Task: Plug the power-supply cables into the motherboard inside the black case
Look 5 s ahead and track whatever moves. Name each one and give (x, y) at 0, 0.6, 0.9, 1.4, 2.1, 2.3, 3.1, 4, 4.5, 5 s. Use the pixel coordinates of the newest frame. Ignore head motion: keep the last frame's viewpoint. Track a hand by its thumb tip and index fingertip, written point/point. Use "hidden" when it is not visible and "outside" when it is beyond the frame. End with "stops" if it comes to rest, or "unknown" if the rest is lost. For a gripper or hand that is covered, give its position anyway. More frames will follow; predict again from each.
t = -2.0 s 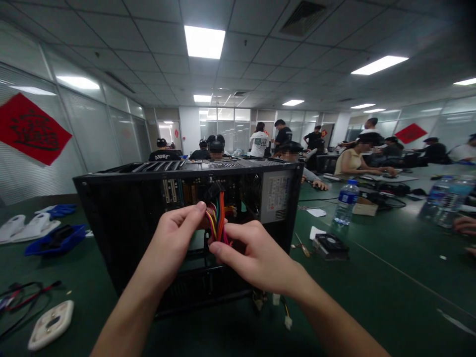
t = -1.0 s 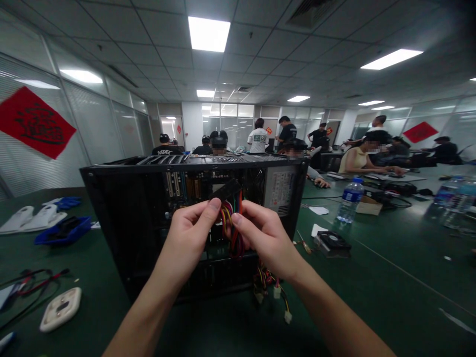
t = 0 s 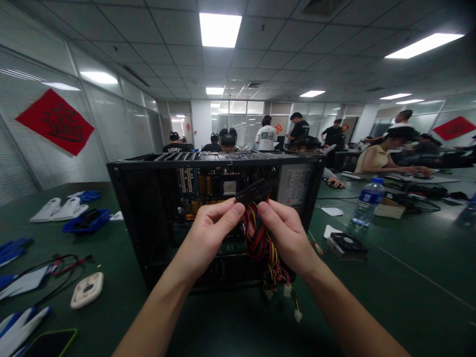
multicolored power cable bundle with black connector: (253, 206) (253, 207) (255, 208) (250, 209) (256, 203) (255, 202) (228, 226) (228, 229) stops
left hand: (245, 205)/(251, 232) (251, 210)/(253, 236) (254, 213)/(259, 235) (246, 209)/(250, 235) (251, 215)/(257, 219) (252, 222)/(254, 234) (218, 223)/(218, 233) (226, 224)/(221, 233) (226, 222)/(220, 229) (226, 224)/(222, 234)
right hand: (257, 204)/(254, 233) (258, 206)/(253, 233) (258, 205)/(256, 233) (252, 210)/(252, 236) (254, 211)/(258, 234) (252, 210)/(261, 234) (231, 214)/(232, 223) (232, 220)/(234, 229) stops

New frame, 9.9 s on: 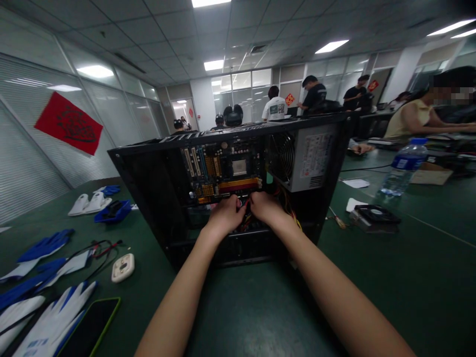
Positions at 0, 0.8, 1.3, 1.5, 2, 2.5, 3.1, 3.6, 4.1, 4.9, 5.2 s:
multicolored power cable bundle with black connector: (246, 206) (242, 206) (241, 207) (240, 205) (242, 205) (242, 206) (244, 206) (247, 214) (250, 199) (242, 224) (229, 209)
left hand: (244, 207)/(239, 209) (242, 210)/(240, 213) (240, 209)/(239, 214) (239, 209)/(235, 213) (239, 208)/(238, 213) (240, 212)/(239, 215) (247, 211)/(241, 224) (243, 215)/(241, 223) (249, 196)/(244, 201) (235, 203)/(219, 223) (197, 172)/(208, 185)
right hand: (252, 204)/(250, 206) (243, 200)/(243, 207) (242, 199)/(242, 207) (244, 195)/(244, 200) (246, 197)/(246, 198) (244, 198)/(246, 200) (244, 197)/(249, 200) (247, 220)/(249, 222) (248, 174)/(247, 192) (229, 212)/(240, 236) (237, 230)/(253, 230)

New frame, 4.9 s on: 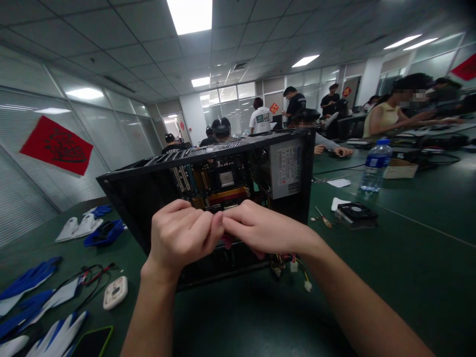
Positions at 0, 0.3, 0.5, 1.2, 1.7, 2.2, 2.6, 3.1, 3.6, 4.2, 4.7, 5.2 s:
multicolored power cable bundle with black connector: (226, 236) (211, 223) (231, 176) (237, 195) (235, 196) (235, 205) (235, 226) (229, 215) (232, 208) (228, 205) stops
left hand: (218, 217)/(205, 237) (181, 194)/(191, 203) (187, 180)/(197, 179) (221, 190)/(236, 209) (216, 191)/(228, 223) (218, 213)/(241, 194) (244, 272)/(241, 200) (234, 240)/(234, 192) (238, 241)/(236, 194) (225, 234)/(230, 189) (215, 230)/(229, 188) (216, 230)/(231, 190)
right hand: (213, 225)/(227, 247) (218, 242)/(236, 240) (229, 207)/(245, 225) (236, 181)/(234, 223) (233, 188)/(231, 223) (233, 200)/(233, 237) (236, 225)/(234, 257) (226, 206)/(226, 236) (225, 219)/(232, 225) (216, 218)/(218, 217) (214, 218)/(216, 214) (213, 217)/(218, 219)

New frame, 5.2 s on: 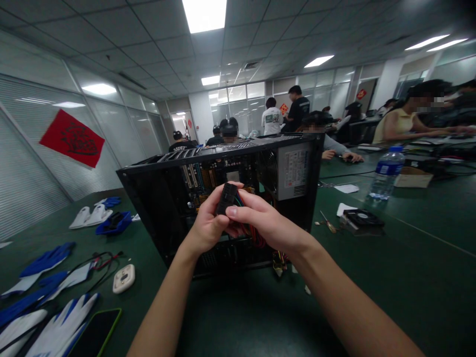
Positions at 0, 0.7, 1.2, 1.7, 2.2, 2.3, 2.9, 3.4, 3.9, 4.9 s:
multicolored power cable bundle with black connector: (234, 201) (234, 203) (237, 202) (240, 199) (255, 194) (256, 194) (248, 195) (243, 195) (241, 209) (237, 219)
left hand: (224, 223)/(239, 188) (227, 226)/(241, 190) (230, 230)/(244, 192) (234, 219)/(243, 179) (250, 202)/(253, 191) (247, 200)/(250, 193) (245, 200)/(242, 219) (238, 202)/(238, 219) (237, 202)/(238, 216) (234, 218)/(231, 224)
right hand: (222, 212)/(226, 214) (225, 216)/(229, 220) (228, 219)/(233, 221) (231, 212)/(235, 214) (243, 186)/(246, 191) (243, 182)/(248, 190) (234, 183)/(238, 192) (232, 183)/(230, 197) (232, 192)/(232, 207) (237, 212)/(241, 221)

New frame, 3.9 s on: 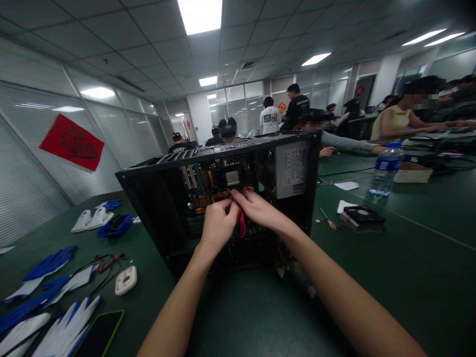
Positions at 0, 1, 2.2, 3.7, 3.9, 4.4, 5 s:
multicolored power cable bundle with black connector: (240, 209) (237, 219) stops
left hand: (236, 202)/(238, 216) (234, 218)/(232, 225) (232, 214)/(232, 221) (232, 213)/(232, 219) stops
right hand: (231, 192)/(232, 207) (237, 212)/(241, 221) (233, 212)/(233, 222) (236, 209)/(237, 214) (236, 209)/(236, 213) (236, 207)/(235, 212) (239, 208)/(243, 220)

